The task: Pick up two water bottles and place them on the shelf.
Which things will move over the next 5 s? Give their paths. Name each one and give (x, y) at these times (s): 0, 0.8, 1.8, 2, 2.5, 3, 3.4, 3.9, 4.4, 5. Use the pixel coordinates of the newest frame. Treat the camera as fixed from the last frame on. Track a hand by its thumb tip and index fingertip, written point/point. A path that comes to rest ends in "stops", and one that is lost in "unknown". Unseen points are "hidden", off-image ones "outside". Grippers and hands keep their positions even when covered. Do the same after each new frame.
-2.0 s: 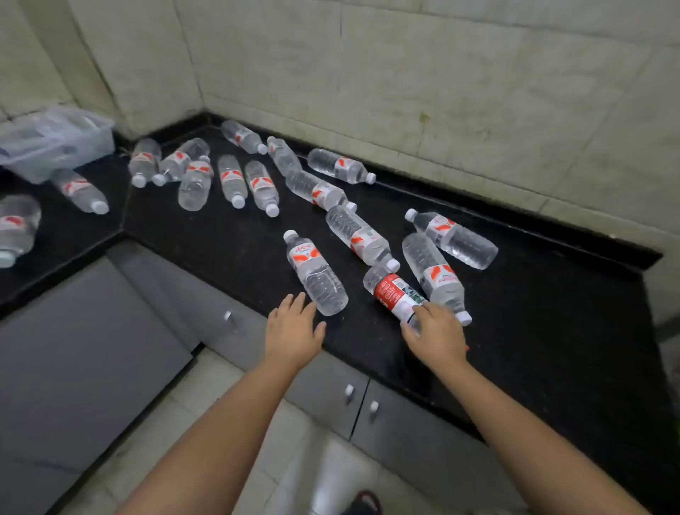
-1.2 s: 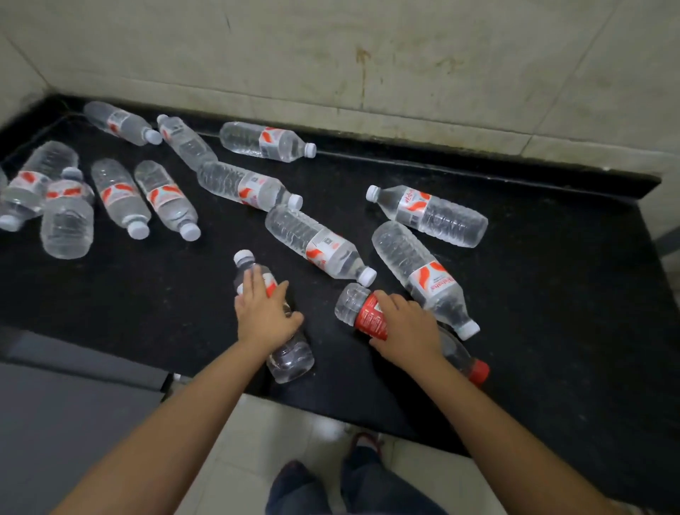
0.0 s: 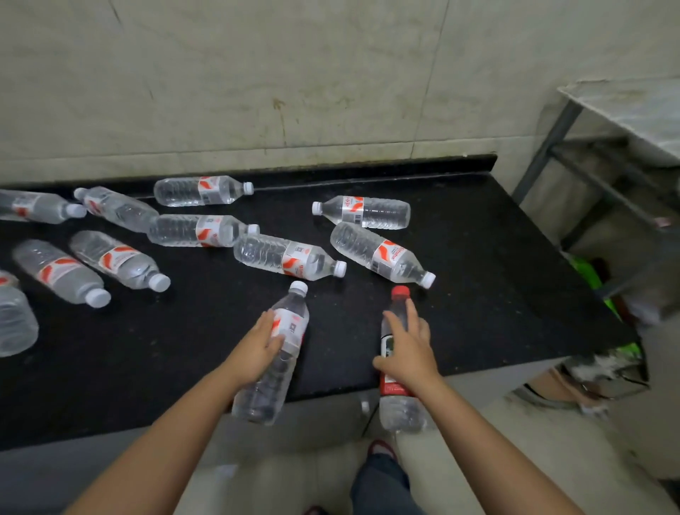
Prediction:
white-capped water bottle: (273, 356) (270, 349) (641, 156) outside (649, 52) (588, 57) (601, 53) (589, 67) (583, 69) (576, 68)
red-capped water bottle: (402, 361) (384, 358) outside outside outside outside outside outside outside outside
left hand: (281, 335)/(274, 307) (289, 335)/(274, 293) outside outside outside (662, 49)/(669, 0) outside outside outside outside
right hand: (375, 359)/(384, 311) (357, 347)/(370, 294) outside outside outside outside outside outside outside outside

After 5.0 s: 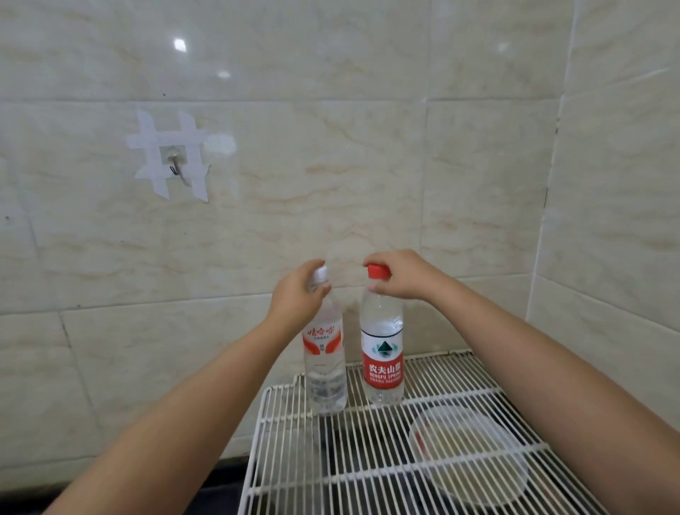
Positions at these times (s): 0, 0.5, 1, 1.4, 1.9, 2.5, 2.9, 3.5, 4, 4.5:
white-capped water bottle: (323, 345) (336, 333) (336, 333) (324, 344) stops
red-capped water bottle: (382, 340) (374, 330) stops
left hand: (330, 281)/(320, 257) (340, 272)/(329, 251) (341, 280)/(330, 248) (247, 342)/(238, 323) unknown
right hand: (366, 285)/(359, 261) (361, 271)/(358, 251) (368, 283)/(367, 246) (328, 317)/(322, 283) outside outside outside outside outside outside

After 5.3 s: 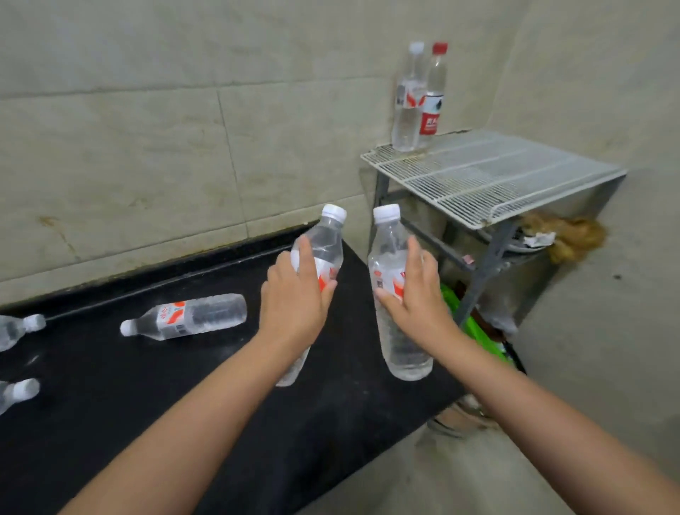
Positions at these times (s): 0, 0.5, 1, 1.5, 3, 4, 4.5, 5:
white-capped water bottle: (310, 292) (490, 133) (451, 103) (440, 104) (465, 107) (464, 92) stops
white-capped water bottle: (398, 295) (595, 110) (506, 102) (485, 103) (516, 96) (492, 82) (493, 82) (501, 77)
left hand: (331, 273)/(299, 230) (521, 117)/(466, 80) (463, 86)/(431, 67) (453, 106)/(419, 78) (468, 64)/(449, 45) (468, 55)/(456, 40) (468, 55)/(455, 40) (471, 42)/(461, 32)
right hand: (374, 287)/(405, 235) (563, 103)/(621, 31) (489, 97)/(510, 57) (466, 112)/(487, 71) (490, 65)/(480, 57) (472, 54)/(465, 44) (472, 52)/(469, 48) (481, 50)/(476, 42)

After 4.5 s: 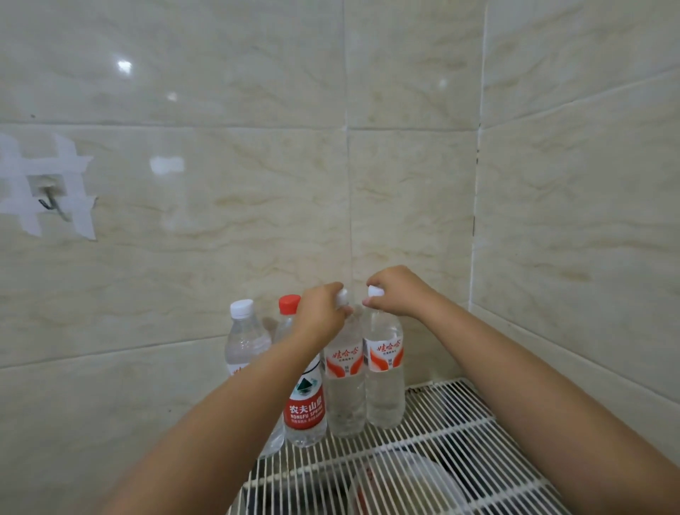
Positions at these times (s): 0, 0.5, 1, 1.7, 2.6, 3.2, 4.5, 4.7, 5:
white-capped water bottle: (384, 361) (386, 360) (381, 347) stops
left hand: (350, 305)/(337, 280) (328, 298)/(323, 278) outside unknown
right hand: (361, 299)/(369, 286) (372, 299)/(374, 281) outside unknown

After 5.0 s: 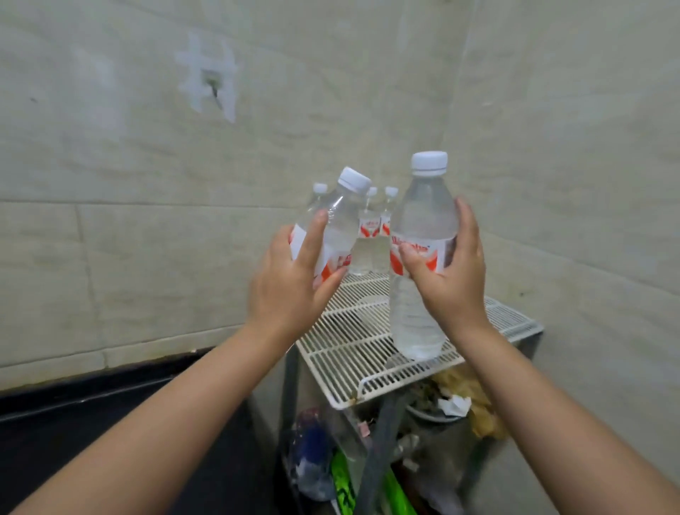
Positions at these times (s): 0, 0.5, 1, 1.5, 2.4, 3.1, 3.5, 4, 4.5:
white-capped water bottle: (324, 250) (346, 221) (347, 229) (349, 236) (345, 234) (351, 230) (364, 225) (355, 233) hidden
white-capped water bottle: (423, 258) (380, 235) (367, 237) (375, 239) (375, 235) (367, 233) (377, 230) (380, 231) hidden
left hand: (344, 268)/(320, 215) (361, 221)/(339, 194) (354, 229)/(334, 208) (336, 207)/(334, 188) (333, 203)/(323, 186) (342, 200)/(327, 185) (343, 201)/(330, 183) (209, 274)/(197, 252) unknown
right hand: (395, 243)/(449, 196) (370, 218)/(392, 191) (359, 233)/(370, 204) (372, 202)/(352, 189) (365, 201)/(356, 187) (355, 197)/(349, 188) (364, 206)/(358, 179) (280, 264)/(276, 258) unknown

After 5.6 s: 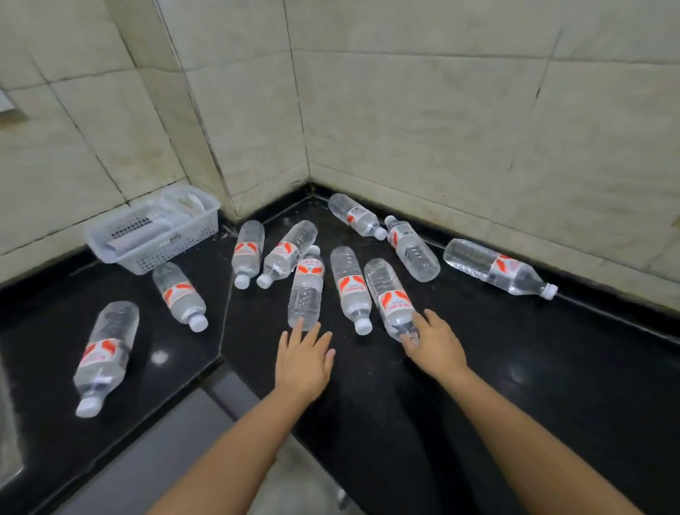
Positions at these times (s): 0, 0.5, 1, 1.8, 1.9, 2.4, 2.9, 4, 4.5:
white-capped water bottle: (351, 288) (349, 287) (356, 287) (382, 372) (382, 373) (383, 372) (381, 358) outside hidden
white-capped water bottle: (391, 299) (393, 299) (391, 294) (488, 416) (489, 415) (486, 416) (476, 418) hidden hidden
left hand: (333, 342)/(329, 323) (358, 281)/(339, 261) (375, 286)/(344, 261) (371, 355)/(414, 372) (372, 356)/(406, 374) (404, 363)/(401, 317) (399, 365)/(411, 322) outside unknown
right hand: (402, 334)/(414, 311) (376, 302)/(408, 287) (379, 304)/(411, 286) (498, 405)/(469, 373) (493, 394)/(475, 376) (467, 380)/(502, 352) (449, 383)/(480, 348) unknown

